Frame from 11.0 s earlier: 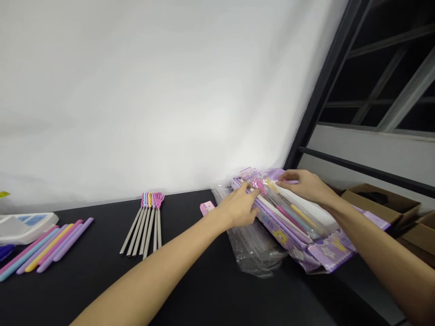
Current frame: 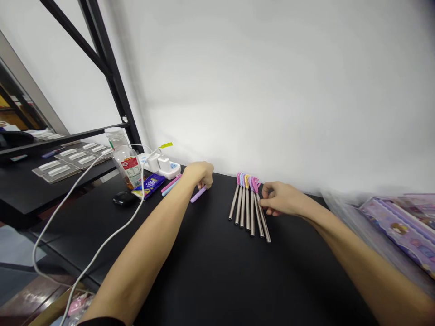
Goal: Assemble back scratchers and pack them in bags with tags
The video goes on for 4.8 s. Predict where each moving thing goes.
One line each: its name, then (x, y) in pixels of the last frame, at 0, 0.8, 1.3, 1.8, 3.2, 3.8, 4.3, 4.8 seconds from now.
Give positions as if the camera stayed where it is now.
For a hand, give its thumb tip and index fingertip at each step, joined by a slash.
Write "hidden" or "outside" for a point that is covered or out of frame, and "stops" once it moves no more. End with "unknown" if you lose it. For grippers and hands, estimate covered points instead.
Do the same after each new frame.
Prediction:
purple handle grip: (199, 193) (229, 200) (221, 198) (223, 201) (246, 209) (273, 186) (263, 180) (262, 178)
telescopic rod with purple claw: (252, 208) (252, 208) (252, 208) (252, 208) (306, 167) (339, 173) (332, 173) (336, 170)
telescopic rod with pink claw: (262, 212) (270, 207) (267, 211) (262, 213) stops
left hand: (206, 190)/(206, 188) (245, 199)/(242, 194) (232, 195)/(230, 192) (235, 199)/(233, 195) (279, 209)/(279, 204) (292, 189)/(282, 195) (282, 184)/(276, 184) (295, 184)/(281, 196)
right hand: (263, 205)/(264, 200) (267, 201)/(264, 194) (265, 206)/(264, 202) (250, 196)/(258, 202) (310, 149)/(313, 155) (351, 160)/(364, 168) (334, 158)/(358, 169) (342, 159)/(355, 169)

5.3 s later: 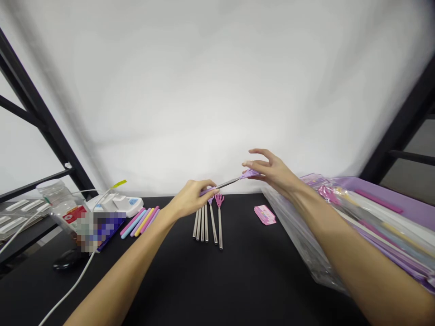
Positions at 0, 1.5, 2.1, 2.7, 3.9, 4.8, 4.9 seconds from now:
purple handle grip: (205, 191) hidden (177, 195) (161, 190) (165, 185) (202, 186) (206, 188)
telescopic rod with purple claw: (232, 181) (234, 191) (232, 188) (233, 185) (240, 179) (240, 182) (238, 186)
left hand: (219, 190)/(218, 192) (222, 194)/(225, 191) (226, 194)/(224, 195) (215, 190)/(212, 190) (212, 184)/(202, 186) (209, 189)/(207, 189) (210, 190)/(210, 190)
right hand: (246, 165)/(247, 154) (236, 200)/(235, 197) (229, 192)/(244, 197) (237, 186)/(249, 193) (261, 181)/(270, 186) (247, 184)/(256, 188) (244, 185)/(255, 191)

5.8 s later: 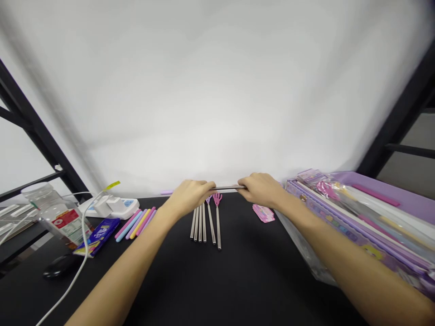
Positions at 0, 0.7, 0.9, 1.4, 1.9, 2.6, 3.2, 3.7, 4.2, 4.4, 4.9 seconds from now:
purple handle grip: (168, 194) (157, 187) (157, 189) (140, 192) (171, 200) (199, 186) (205, 190) (220, 195) (175, 189) (158, 185) (125, 183)
telescopic rod with purple claw: (232, 187) (237, 182) (239, 182) (236, 183) (238, 188) (245, 179) (235, 185) (232, 194) (226, 188) (231, 183) (229, 182)
left hand: (215, 192)/(212, 192) (203, 184)/(199, 185) (204, 186)/(201, 186) (204, 187)/(202, 189) (220, 195)/(218, 189) (202, 188)/(201, 186) (208, 192)/(209, 191) (219, 198)/(221, 194) (215, 192)/(211, 190) (202, 189)/(195, 188) (191, 183)/(188, 185)
right hand: (242, 186)/(246, 191) (248, 182)/(256, 188) (243, 179)/(253, 188) (248, 184)/(253, 190) (250, 185)/(254, 190) (253, 182)/(259, 185) (243, 184)/(247, 188) (230, 198)/(238, 204) (232, 188)/(236, 191) (241, 182)/(255, 190) (248, 182)/(262, 190)

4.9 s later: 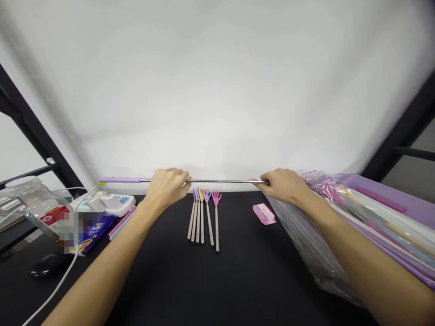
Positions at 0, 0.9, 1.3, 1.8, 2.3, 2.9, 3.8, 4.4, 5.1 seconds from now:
purple handle grip: (120, 179) (86, 186) (89, 180) (117, 189) (196, 180) (197, 188) (219, 202) (227, 204) (228, 214)
telescopic rod with purple claw: (230, 181) (222, 181) (224, 178) (228, 180) (240, 178) (237, 181) (239, 200) (249, 202) (251, 179)
clear plastic bag: hidden hidden hidden hidden hidden hidden (313, 242) (313, 242) (308, 233)
left hand: (190, 181)/(187, 183) (190, 178)/(188, 181) (185, 174)/(183, 177) (203, 177)/(200, 180) (200, 182)/(195, 185) (204, 188)/(202, 192) (223, 203)/(227, 202) (231, 206)/(235, 205) (245, 196)/(250, 203)
right hand: (250, 181)/(263, 190) (255, 178)/(262, 188) (264, 178)/(271, 185) (252, 177)/(259, 185) (251, 179)/(256, 186) (251, 180)/(262, 187) (266, 210)/(270, 208) (297, 208)/(296, 208) (269, 183)/(265, 176)

